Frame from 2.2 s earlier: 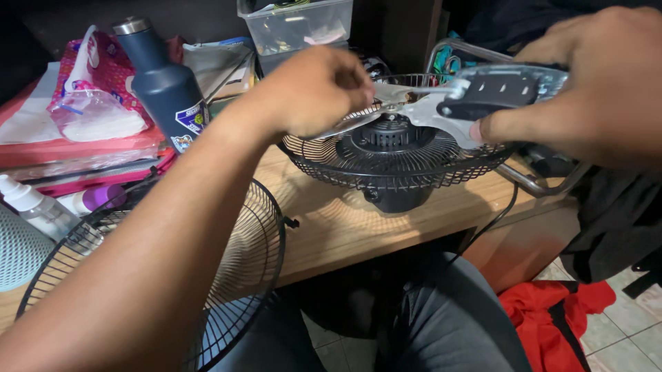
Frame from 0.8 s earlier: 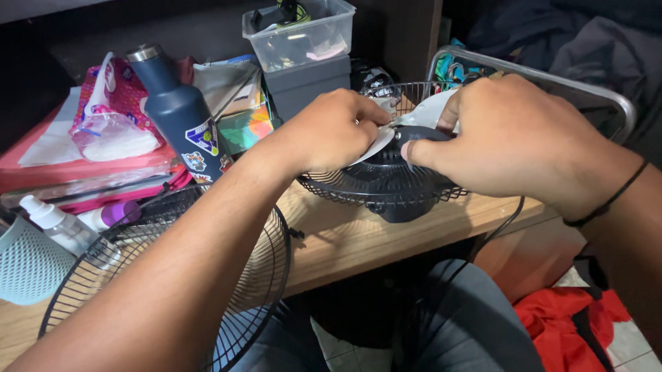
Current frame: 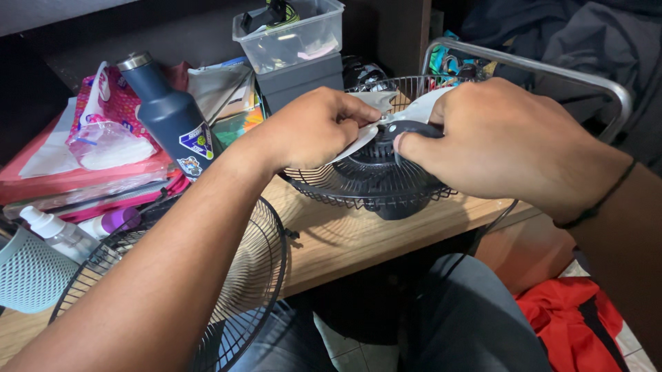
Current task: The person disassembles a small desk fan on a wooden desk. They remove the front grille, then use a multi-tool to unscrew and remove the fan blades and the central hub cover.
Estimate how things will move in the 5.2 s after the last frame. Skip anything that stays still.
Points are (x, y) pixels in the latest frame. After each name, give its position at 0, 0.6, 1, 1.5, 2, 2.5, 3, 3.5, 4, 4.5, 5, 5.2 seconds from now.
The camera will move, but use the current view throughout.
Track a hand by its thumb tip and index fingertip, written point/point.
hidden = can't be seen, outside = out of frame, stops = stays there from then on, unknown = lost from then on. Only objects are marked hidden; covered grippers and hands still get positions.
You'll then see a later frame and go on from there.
black and silver folding multi-tool: (416, 131) (419, 129) (419, 129) (418, 127) (418, 128) (408, 134) (407, 151) (400, 162) (438, 126) (453, 123) (450, 123) (447, 121)
left hand: (353, 130)/(378, 118) (353, 131)/(378, 118) (357, 131)/(377, 118) (353, 126)/(377, 119) (359, 127)/(377, 116) (357, 130)/(382, 115) (357, 130)/(384, 119) (367, 131)/(386, 119) (376, 127)/(382, 118) stops
right hand: (412, 147)/(438, 145) (413, 139)/(437, 144) (411, 135)/(427, 141) (411, 132)/(433, 145) (418, 162)/(438, 117) (409, 154)/(405, 118) (404, 160)/(437, 137) (413, 177)/(457, 192) (428, 152)/(441, 113) (443, 151)/(460, 110) (444, 151)/(454, 105) (446, 155)/(457, 94)

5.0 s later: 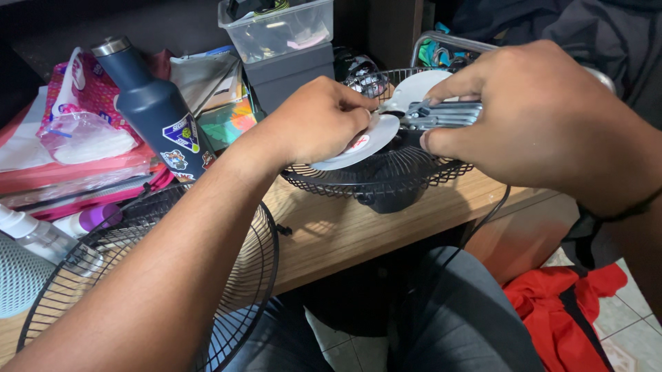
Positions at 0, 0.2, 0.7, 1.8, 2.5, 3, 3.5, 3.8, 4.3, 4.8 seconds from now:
black and silver folding multi-tool: (447, 114) (443, 111) (435, 107) (492, 83) (426, 110) (222, 223) (230, 249) (242, 253) (243, 246) (211, 227)
silver three-wing fan blade: (382, 107) (382, 107) (383, 106) (377, 81) (215, 95) (34, 269) (107, 285) (134, 292) (147, 291) (143, 291)
left hand: (367, 120)/(376, 106) (367, 120)/(376, 107) (378, 115)/(378, 106) (384, 98)/(362, 91) (204, 158)/(208, 89) (41, 341)/(26, 261) (101, 343)/(88, 282) (123, 347)/(118, 293) (143, 343)/(132, 299) (140, 367)/(130, 286)
right hand: (440, 142)/(450, 95) (442, 147)/(453, 83) (462, 127)/(456, 81) (444, 67)/(452, 88) (371, 63)/(349, 70) (142, 232)/(162, 193) (173, 263)/(196, 240) (193, 278)/(216, 245) (212, 265)/(230, 232) (192, 248)/(194, 219)

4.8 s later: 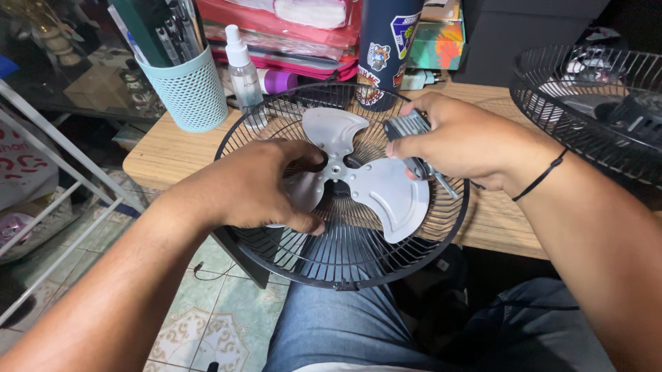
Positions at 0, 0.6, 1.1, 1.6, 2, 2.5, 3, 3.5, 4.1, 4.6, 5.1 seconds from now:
black and silver folding multi-tool: (412, 143) (450, 103) outside outside outside outside outside outside outside outside outside
silver three-wing fan blade: (336, 168) (392, 174) stops
black desk fan body with rear grille and motor: (636, 116) (636, 116) (636, 116) (641, 135) (640, 127) (626, 146) (627, 158) (629, 169) (643, 148) (658, 135) (658, 146)
left hand: (318, 231)/(318, 157) (459, 190)/(413, 114) outside (608, 145)/(562, 132) (562, 177)/(557, 118) (537, 127)/(494, 103) (520, 121)/(493, 90) (531, 140)/(502, 91) outside outside outside
right hand: (392, 153)/(392, 126) (440, 74)/(448, 42) outside outside outside outside outside outside outside outside outside

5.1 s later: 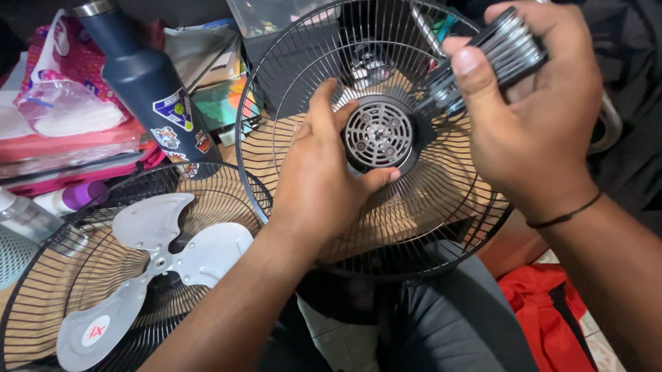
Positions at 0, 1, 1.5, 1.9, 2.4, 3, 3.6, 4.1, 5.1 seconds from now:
black and silver folding multi-tool: (484, 64) (415, 95) (439, 81) (440, 81) (457, 67) (442, 86) (449, 74) (427, 74) (433, 80)
left hand: (393, 176)/(328, 81) (393, 172)/(333, 80) (390, 171)/(334, 86) (392, 176)/(344, 94) (392, 172)/(339, 93) (393, 169)/(338, 98) stops
right hand: (466, 53)/(496, 23) (389, 103)/(406, 65) (417, 104)/(422, 61) (421, 103)/(407, 75) (414, 66)/(477, 30) (429, 116)/(423, 24) (416, 94)/(454, 46) (419, 109)/(413, 41) (418, 100)/(407, 52)

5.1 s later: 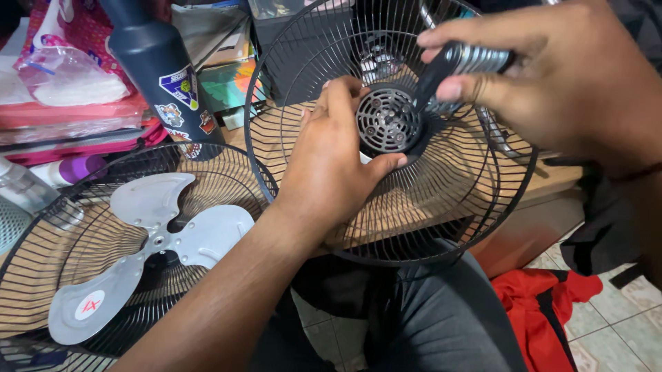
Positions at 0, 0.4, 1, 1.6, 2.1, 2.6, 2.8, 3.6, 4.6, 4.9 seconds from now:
black and silver folding multi-tool: (457, 70) (447, 64) (451, 62) (462, 65) (452, 61) (461, 68) (472, 69) (482, 75) (476, 91) (475, 82)
left hand: (404, 159)/(359, 88) (402, 162)/(360, 88) (401, 161)/(359, 90) (402, 161)/(359, 88) (402, 159)/(358, 88) (403, 160)/(361, 91) (402, 161)/(373, 86) (418, 155)/(392, 79) stops
right hand: (440, 90)/(432, 40) (408, 85)/(414, 59) (458, 99)/(432, 18) (424, 86)/(441, 50) (435, 97)/(457, 19) (474, 78)/(446, 24) (456, 61)/(451, 30) (466, 120)/(479, 36) (454, 124)/(463, 72) (482, 111)/(440, 51)

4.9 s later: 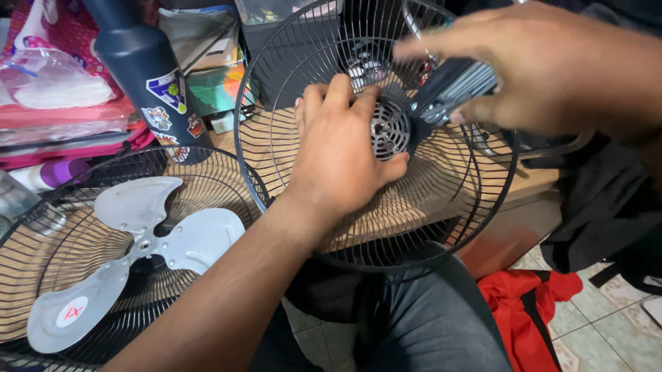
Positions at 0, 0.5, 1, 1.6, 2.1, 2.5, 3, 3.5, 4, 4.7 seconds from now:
black and silver folding multi-tool: (453, 89) (448, 77) (445, 80) (455, 87) (460, 90) (459, 92) (454, 74) (450, 99) (454, 105) (462, 112)
left hand: (402, 163)/(372, 86) (403, 169)/(375, 91) (398, 164)/(370, 87) (402, 166)/(374, 87) (405, 170)/(406, 95) (405, 169)/(408, 101) (404, 171)/(405, 102) (407, 171)/(404, 88) (403, 167)/(405, 98) (406, 182)/(411, 107)
right hand: (461, 117)/(420, 59) (420, 94)/(451, 72) (442, 124)/(427, 54) (415, 101)/(439, 57) (445, 130)/(476, 53) (468, 93)/(461, 55) (420, 115)/(456, 45) (439, 127)/(424, 88) (432, 129)/(460, 43) (434, 110)/(483, 55)

